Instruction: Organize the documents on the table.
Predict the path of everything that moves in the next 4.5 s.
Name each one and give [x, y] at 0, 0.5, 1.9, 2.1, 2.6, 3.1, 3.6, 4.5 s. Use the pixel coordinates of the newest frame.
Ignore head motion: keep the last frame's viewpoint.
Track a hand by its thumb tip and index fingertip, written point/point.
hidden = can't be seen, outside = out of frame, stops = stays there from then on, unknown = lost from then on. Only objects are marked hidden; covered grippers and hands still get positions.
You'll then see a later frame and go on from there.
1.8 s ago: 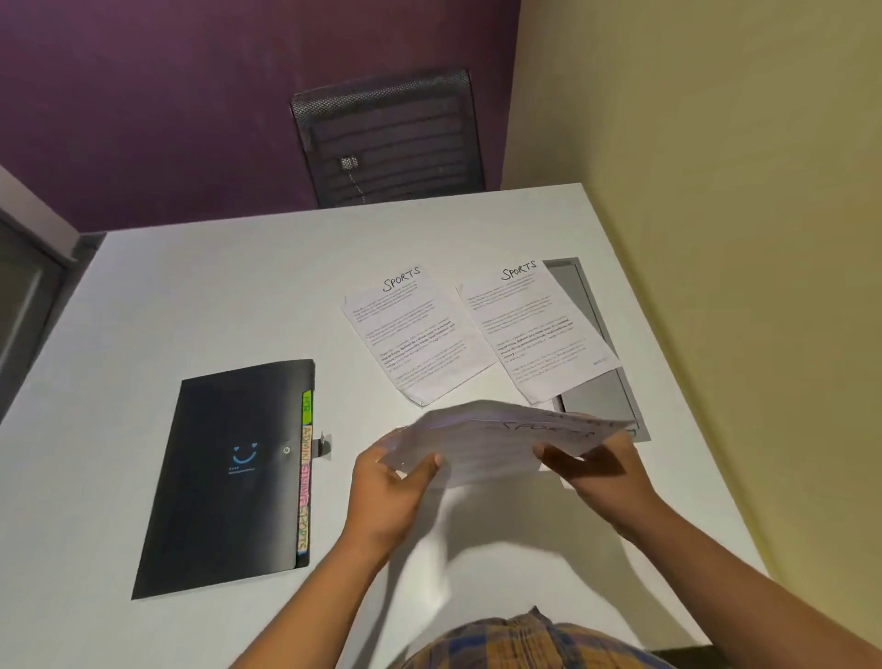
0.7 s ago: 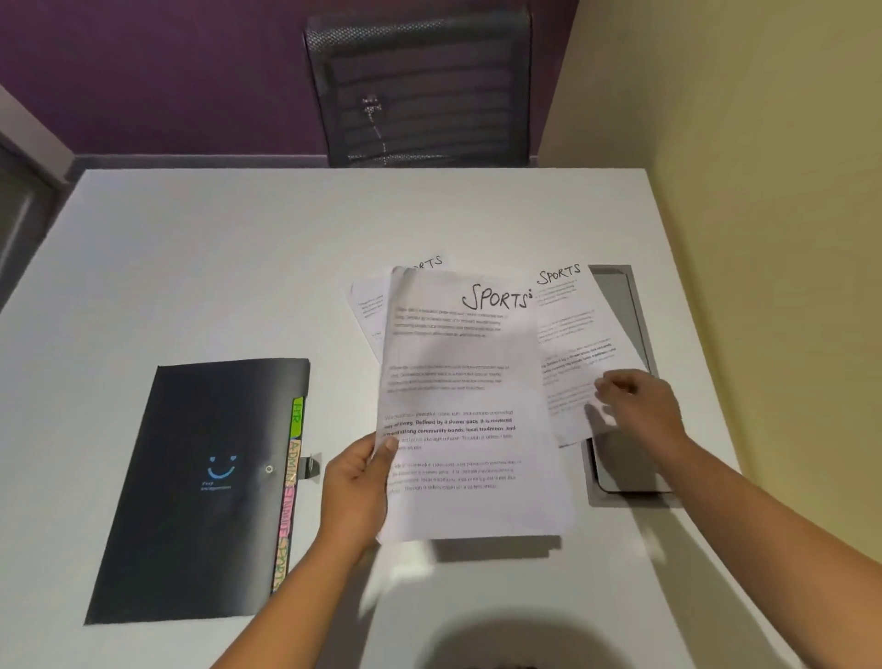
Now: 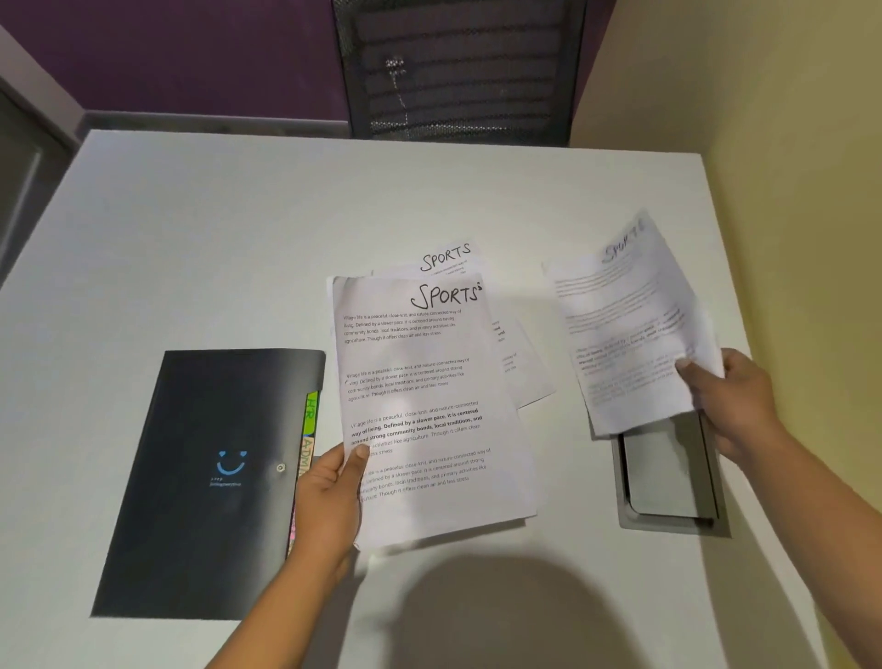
stack of SPORTS papers: [427, 407] [370, 418] [429, 451] [444, 473] [469, 489] [463, 501] [510, 523] [558, 509]
printed sheet headed SPORTS: [634, 328] [483, 335] [491, 464] [509, 502] [550, 516] [587, 531] [558, 602] [562, 574]
printed sheet headed SPORTS: [496, 331] [496, 331] [373, 416] [364, 415] [393, 425] [433, 498] [534, 361] [583, 361]
left hand: [365, 449]/[378, 439] [307, 463]/[321, 451] [355, 475]/[381, 464] [404, 498]/[415, 488] [391, 497]/[423, 482] [397, 492]/[405, 468] [456, 543]/[443, 494] [480, 558]/[485, 540]
right hand: [678, 362]/[686, 363] [525, 391]/[539, 395] [570, 502]/[557, 490] [602, 538]/[591, 532] [658, 575]/[651, 566] [700, 578]/[687, 599] [628, 572]/[613, 544] [622, 556]/[632, 539]

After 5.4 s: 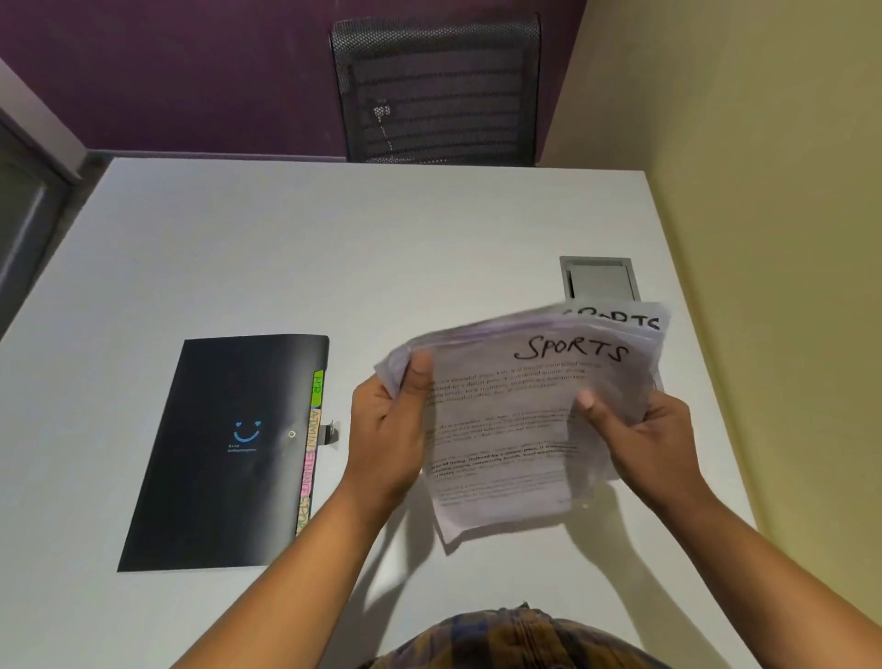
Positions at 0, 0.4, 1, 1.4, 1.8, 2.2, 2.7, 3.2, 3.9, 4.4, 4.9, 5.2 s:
stack of SPORTS papers: [521, 421] [524, 369] [488, 394] [476, 395] [471, 427] [469, 419] [500, 432] [495, 408] [512, 348] [499, 365] [505, 427] [501, 456]
printed sheet headed SPORTS: [521, 430] [524, 378] [493, 461] [500, 508] [503, 493] [496, 471] [526, 435] [500, 404] [512, 353] [499, 367] [505, 427] [501, 456]
left hand: [425, 348]/[460, 346] [463, 367]/[470, 344] [448, 386]/[459, 381] [429, 386]/[431, 399] [436, 410]/[434, 410] [413, 415]/[428, 417] [416, 429]/[428, 432] [434, 404]/[441, 397] [464, 359]/[464, 324] [446, 380]/[445, 368] [420, 472]/[431, 464] [356, 520]/[358, 507]
right hand: [576, 399]/[580, 395] [568, 382]/[580, 368] [544, 402]/[543, 381] [530, 484]/[555, 457] [550, 475]/[556, 484] [533, 447]/[556, 461] [570, 436]/[561, 431] [545, 421]/[535, 405] [529, 366]/[541, 333] [528, 387]/[523, 376] [557, 434]/[542, 429] [554, 466]/[541, 468]

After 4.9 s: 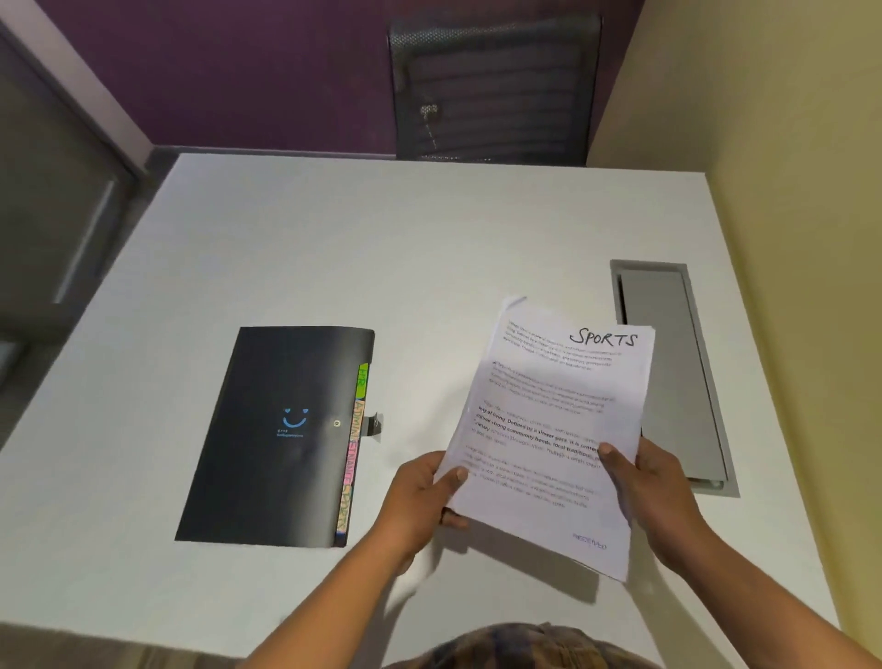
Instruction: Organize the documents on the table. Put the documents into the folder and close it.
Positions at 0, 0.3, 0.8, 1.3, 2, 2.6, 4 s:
black expanding folder with smiley face: [285, 432] [285, 432] [283, 433] [268, 431] [322, 422] [334, 432] [399, 428]
stack of SPORTS papers: [551, 432] [545, 461] [549, 485] [570, 492] [575, 458] [591, 483] [530, 448]
printed sheet headed SPORTS: [551, 432] [545, 461] [549, 485] [570, 492] [575, 458] [591, 483] [530, 448]
left hand: [462, 471]/[474, 463] [397, 513]/[399, 500] [341, 506]/[291, 465] [300, 516]/[320, 464] [329, 515]/[340, 467] [347, 527]/[382, 466] [446, 504]/[437, 479]
right hand: [606, 442]/[590, 436] [601, 475]/[587, 476] [604, 499]/[588, 502] [630, 514]/[611, 515] [638, 474]/[622, 487] [656, 502]/[642, 503] [583, 440]/[572, 465]

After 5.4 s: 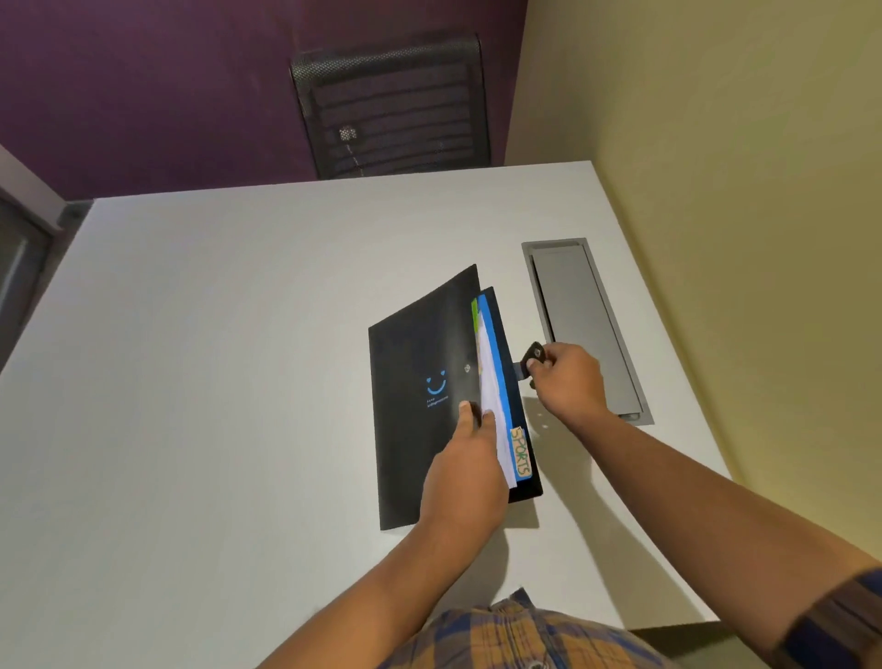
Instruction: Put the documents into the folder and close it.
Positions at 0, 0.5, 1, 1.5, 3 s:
left hand: [495, 454]/[489, 402] [462, 469]/[428, 404] [455, 460]/[417, 385] [455, 456]/[415, 381] [433, 481]/[409, 432]
right hand: [530, 358]/[529, 362] [538, 390]/[532, 395] [504, 378]/[508, 383] [477, 378]/[503, 382] [468, 471]/[472, 424]

